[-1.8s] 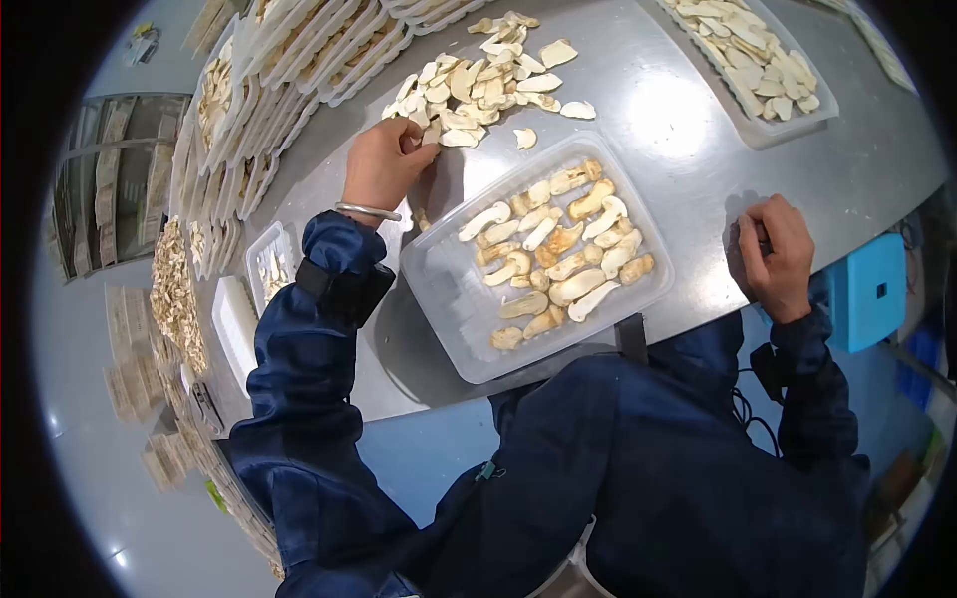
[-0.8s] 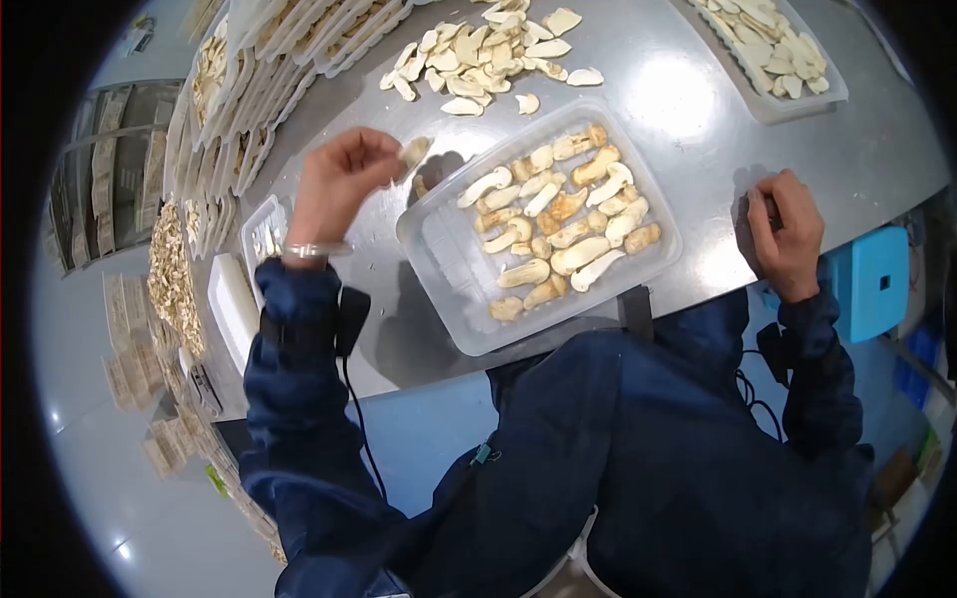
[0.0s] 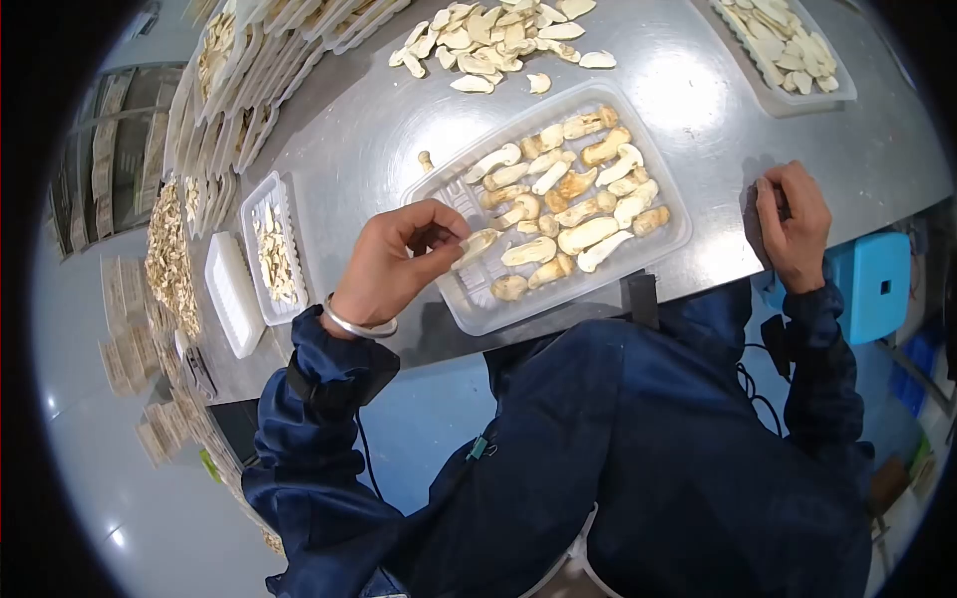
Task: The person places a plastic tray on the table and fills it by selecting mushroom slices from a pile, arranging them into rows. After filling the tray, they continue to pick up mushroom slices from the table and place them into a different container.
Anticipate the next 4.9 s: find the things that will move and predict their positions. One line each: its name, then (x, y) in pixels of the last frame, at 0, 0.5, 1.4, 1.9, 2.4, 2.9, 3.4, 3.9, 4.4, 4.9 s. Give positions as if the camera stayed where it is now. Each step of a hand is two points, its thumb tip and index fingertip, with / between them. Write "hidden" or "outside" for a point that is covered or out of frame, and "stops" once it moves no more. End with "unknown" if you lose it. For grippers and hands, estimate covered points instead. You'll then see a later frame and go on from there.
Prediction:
tapered cream mushroom slice: (476, 245) (496, 243) stops
small brownish mushroom slice: hidden hidden hidden hidden (480, 44) (471, 221) stops
left hand: (458, 250)/(464, 239) (477, 244)/(481, 235) (436, 76)/(431, 64) (510, 25)/(509, 12) (454, 79)/(462, 67) (456, 225)/(462, 212) (444, 173)/(451, 159) (478, 45)/(478, 29) (522, 28)/(516, 12) (438, 188)/(445, 177)
right hand: (763, 182)/(768, 185) (763, 183)/(770, 186) (766, 186)/(775, 190) (768, 185)/(778, 191) (764, 185)/(772, 192) (764, 183)/(771, 187) (777, 188)/(782, 191) (744, 204)/(764, 236) (768, 213)/(772, 208) (754, 208)/(755, 201)

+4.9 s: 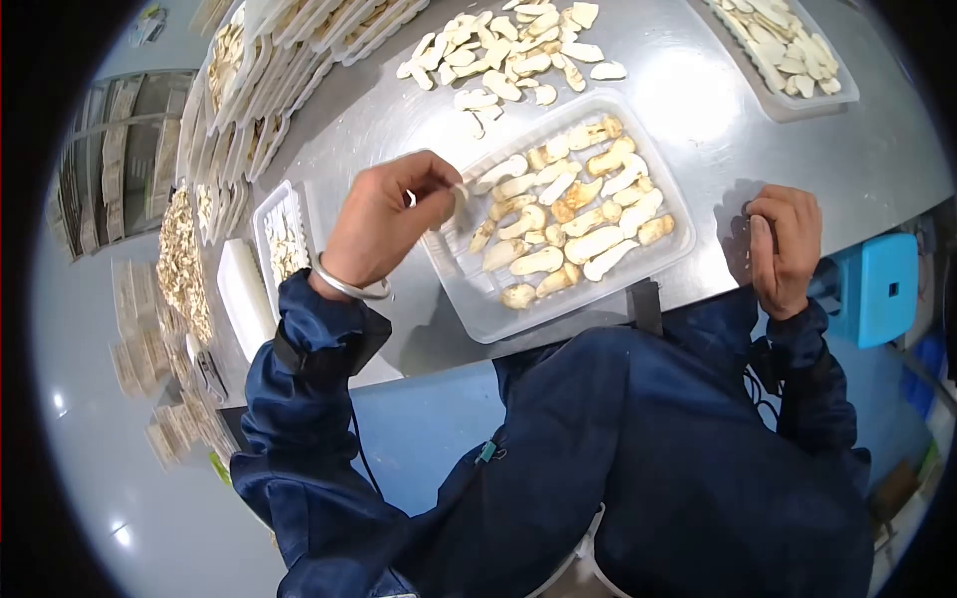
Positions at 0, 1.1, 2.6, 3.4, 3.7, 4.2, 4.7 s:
cream mushroom slice with tan end: hidden hidden (506, 79) (457, 189) (456, 198) (452, 205) (452, 205)
left hand: (446, 199)/(453, 188) (499, 94)/(512, 76) (493, 86)/(496, 74) (439, 206)/(443, 193) (442, 204)/(444, 195) (398, 138)/(405, 126) (426, 85)/(414, 89)

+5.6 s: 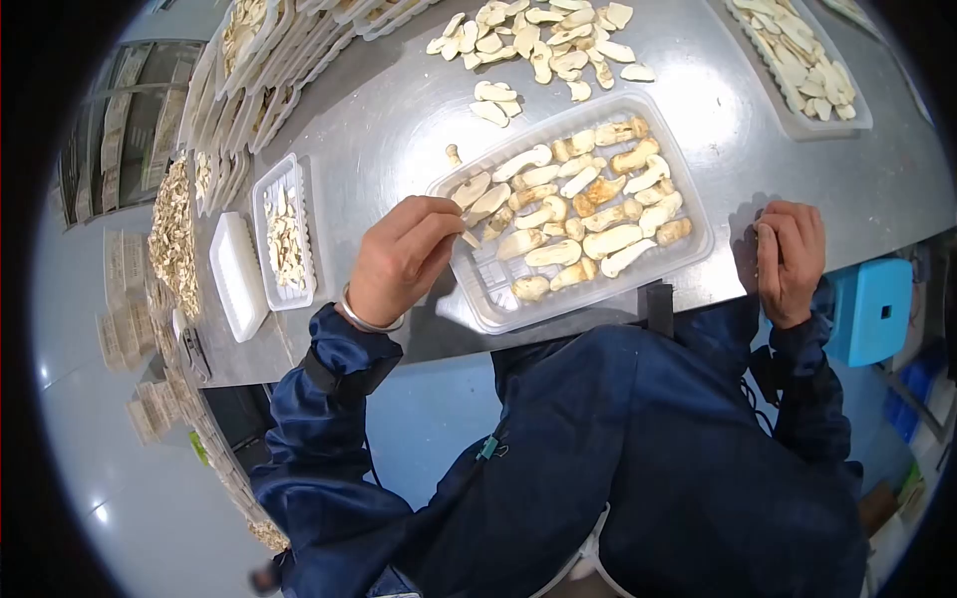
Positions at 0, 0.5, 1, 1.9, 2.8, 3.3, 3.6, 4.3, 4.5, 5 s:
thin narrow mushroom slice: (468, 236) (465, 235) (467, 239) hidden (464, 223) (405, 201) (437, 225) (462, 231) (475, 233) hidden
left hand: (450, 239)/(458, 224) (452, 241)/(462, 221) (448, 245)/(450, 221) (459, 235)/(464, 229) (445, 229)/(455, 212) (392, 216)/(393, 202) (418, 229)/(424, 216) (440, 231)/(451, 212) (434, 231)/(441, 214) (486, 229)/(458, 235)

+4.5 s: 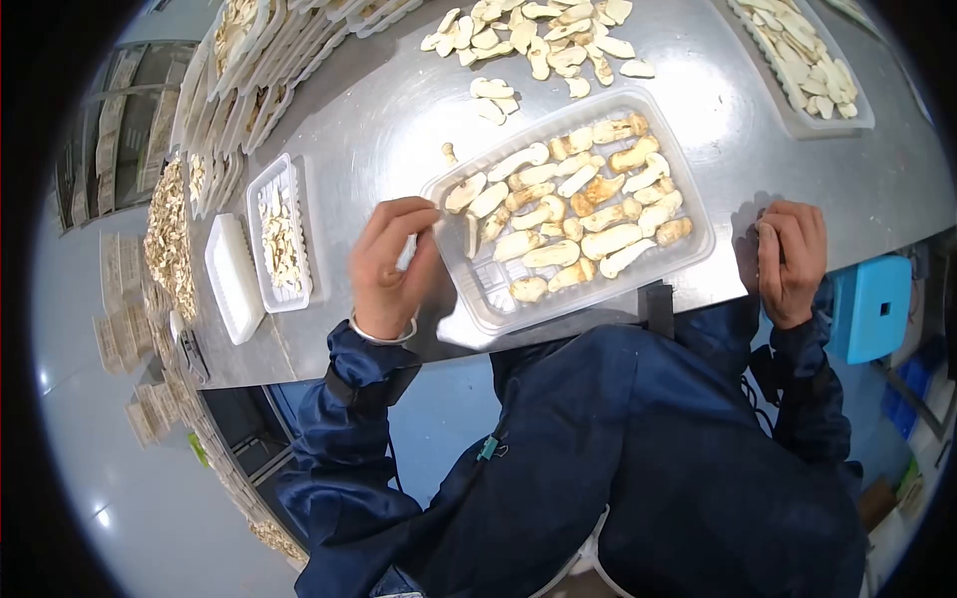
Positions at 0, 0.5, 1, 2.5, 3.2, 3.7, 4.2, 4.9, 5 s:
thin narrow mushroom slice: (471, 235) hidden hidden (452, 226) (466, 227) (480, 211) stops
left hand: (429, 233)/(436, 216) (482, 230)/(454, 237) (484, 220)/(457, 228) (456, 245)/(445, 245) (466, 241)/(460, 240) (467, 233)/(425, 201) (464, 212)/(430, 170) (448, 225)/(424, 188) (455, 215)/(432, 178)

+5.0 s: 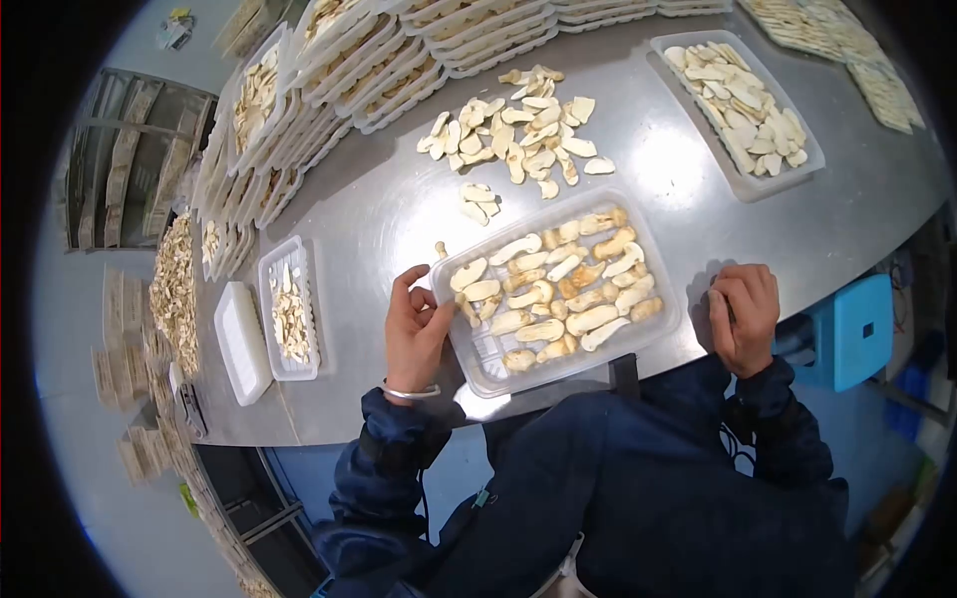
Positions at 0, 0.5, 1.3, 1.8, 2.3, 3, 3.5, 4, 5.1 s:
curved white mushroom slice: hidden hidden (428, 141) (498, 331) (502, 334) stops
short tan mushroom slice: hidden hidden hidden hidden hidden hidden hidden (498, 124) (494, 314)
left hand: (451, 305)/(430, 271) (412, 187)/(405, 181) (426, 154)/(420, 150) (475, 340)/(479, 328) (481, 341)/(484, 335) (465, 196)/(469, 180) (508, 130)/(520, 120) (490, 126)/(497, 117) (483, 319)/(484, 313)
right hand: (716, 293)/(719, 290) (695, 302)/(699, 288) (700, 298)/(705, 288) (706, 291)/(708, 285) stops

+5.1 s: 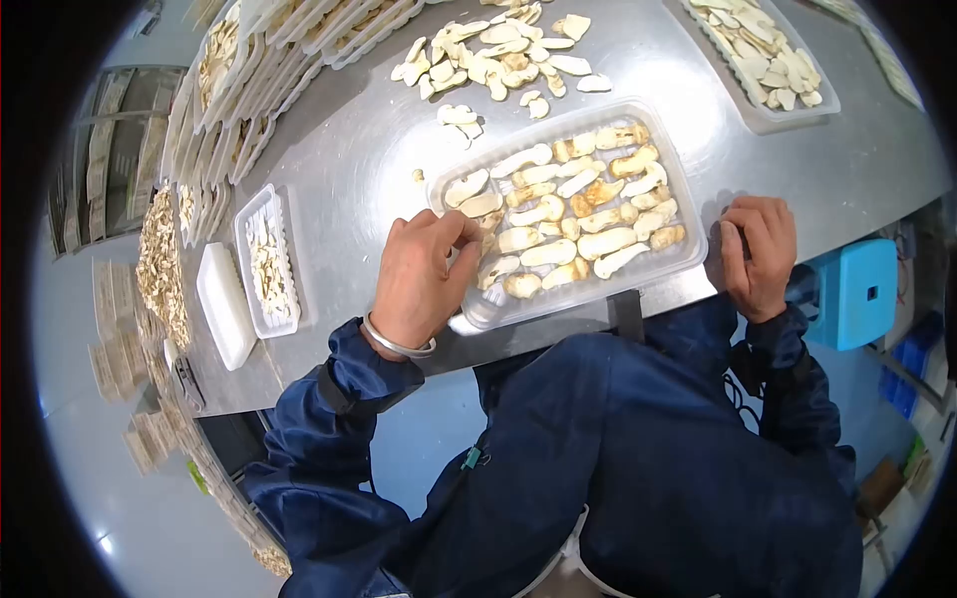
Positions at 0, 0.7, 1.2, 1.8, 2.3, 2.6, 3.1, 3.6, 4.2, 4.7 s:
small beige mushroom slice: hidden hidden outside (521, 105) (492, 270) (499, 296) (503, 292) (492, 292) (474, 291) (474, 291)
left hand: (473, 250)/(473, 243) (425, 113)/(430, 98) outside outside (469, 282)/(478, 267) (481, 299)/(483, 282) (493, 294)/(493, 280) (537, 368)/(584, 339) (712, 558)/(762, 553) (667, 449)/(735, 436)

